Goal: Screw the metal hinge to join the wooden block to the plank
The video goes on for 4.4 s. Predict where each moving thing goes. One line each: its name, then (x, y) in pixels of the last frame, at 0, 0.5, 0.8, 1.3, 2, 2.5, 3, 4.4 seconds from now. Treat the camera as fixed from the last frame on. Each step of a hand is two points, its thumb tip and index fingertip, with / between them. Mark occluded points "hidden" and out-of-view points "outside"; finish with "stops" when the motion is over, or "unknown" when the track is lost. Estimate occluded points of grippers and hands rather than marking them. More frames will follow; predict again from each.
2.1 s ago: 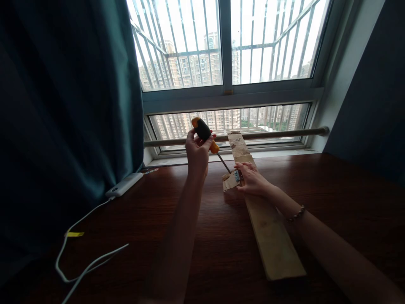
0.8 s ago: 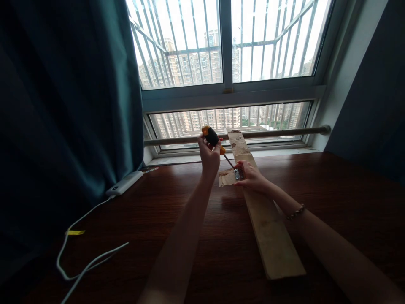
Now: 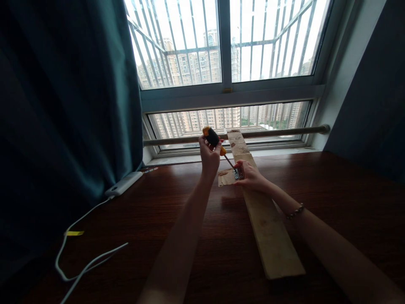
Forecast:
yellow and black screwdriver: (220, 147) (219, 147) (219, 147) (220, 150) (220, 145) (203, 165) (209, 198) (331, 199)
left hand: (221, 142)/(211, 135) (220, 142)/(210, 133) (220, 142)/(211, 135) (228, 143)/(215, 140) (222, 139)/(217, 134) (208, 148)/(204, 152) (213, 183)/(213, 185) (205, 180)/(219, 183)
right hand: (235, 185)/(236, 165) (234, 185)/(236, 166) (235, 185)/(236, 166) (235, 184)/(235, 166) (235, 184)/(236, 166) (235, 185)/(236, 167) (235, 184)/(235, 166) (316, 188)/(306, 181)

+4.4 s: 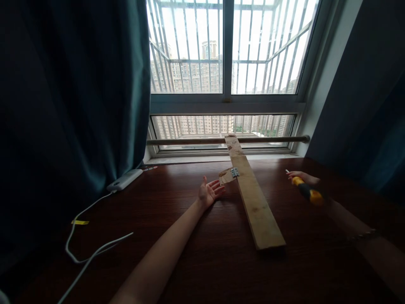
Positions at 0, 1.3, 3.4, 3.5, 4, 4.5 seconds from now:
yellow and black screwdriver: (304, 188) (297, 212) stops
right hand: (295, 182)/(288, 177) (293, 199)/(280, 198) unknown

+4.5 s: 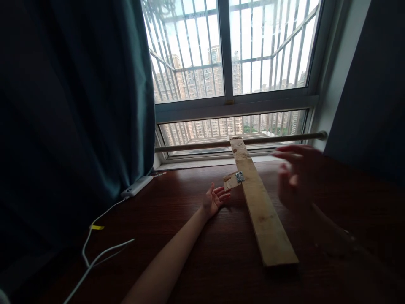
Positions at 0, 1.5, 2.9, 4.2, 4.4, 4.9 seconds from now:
small wooden block with metal hinge: (232, 181) (230, 177) (233, 171) (251, 174) stops
left hand: (214, 183)/(224, 187) (223, 185)/(221, 181) (221, 177)/(228, 175) (251, 213)/(246, 188) stops

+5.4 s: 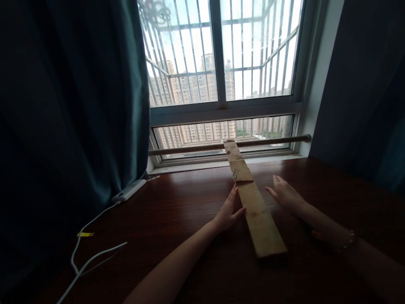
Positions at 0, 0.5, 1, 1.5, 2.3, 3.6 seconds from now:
yellow and black screwdriver: (310, 225) (302, 209) (314, 206) (313, 207) (317, 211) hidden
small wooden block with metal hinge: (243, 174) (243, 174) (243, 174) (243, 174) (243, 174) (296, 157)
long wooden plank: (251, 197) (251, 197) (251, 197) (251, 197) (250, 196) (315, 179)
left hand: (244, 211)/(239, 187) (244, 210)/(239, 187) (245, 211)/(239, 187) (245, 211)/(240, 190) (243, 205)/(241, 191) (295, 178)/(296, 173)
right hand: (267, 188)/(272, 179) (296, 207)/(298, 211) (309, 204)/(311, 207) (308, 207)/(314, 208) (268, 222)/(263, 211) (339, 207)/(328, 197)

